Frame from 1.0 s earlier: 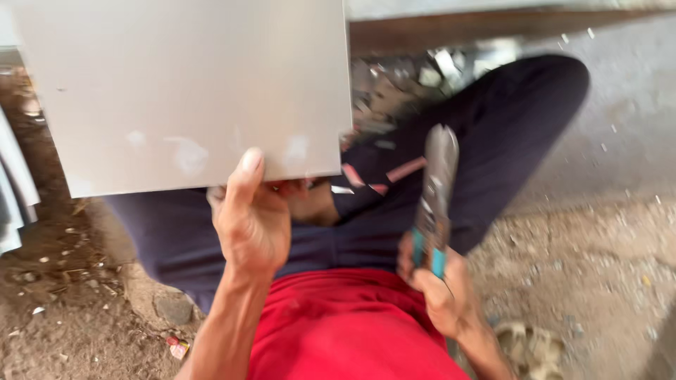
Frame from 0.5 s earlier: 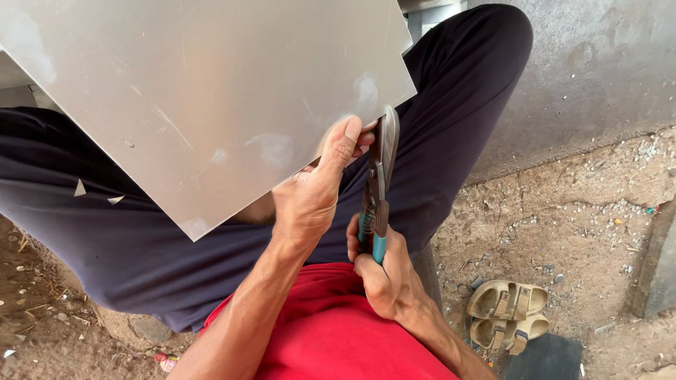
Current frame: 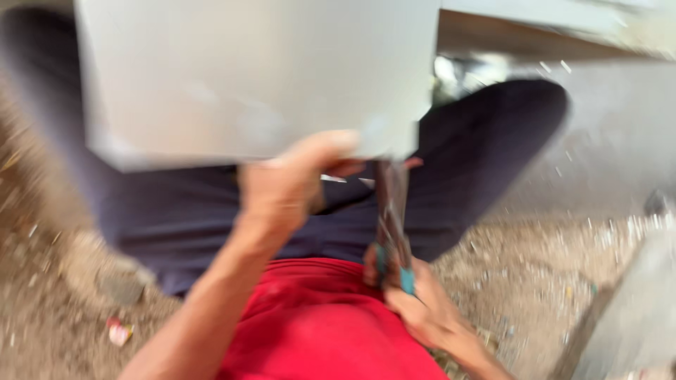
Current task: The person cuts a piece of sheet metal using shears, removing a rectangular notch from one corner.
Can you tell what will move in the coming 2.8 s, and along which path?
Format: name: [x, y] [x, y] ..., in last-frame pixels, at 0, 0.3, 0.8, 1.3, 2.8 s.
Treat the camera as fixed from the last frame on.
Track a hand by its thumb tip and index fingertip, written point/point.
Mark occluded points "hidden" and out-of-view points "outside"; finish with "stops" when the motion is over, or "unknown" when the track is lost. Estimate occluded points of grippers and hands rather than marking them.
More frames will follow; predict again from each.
large gray metal sheet: [259, 69] [191, 69] [187, 74] [194, 72] outside
metal shears with teal handles: [392, 224] [358, 215] [333, 198] [406, 232] [399, 228]
left hand: [335, 139]/[336, 136] [212, 185]/[183, 135] [207, 200]/[166, 139] [119, 117]/[119, 116] [246, 82]/[247, 63]
right hand: [390, 287]/[371, 269] [399, 287]/[358, 244] [373, 251]/[362, 233] [424, 296]/[402, 259] [411, 281]/[406, 280]

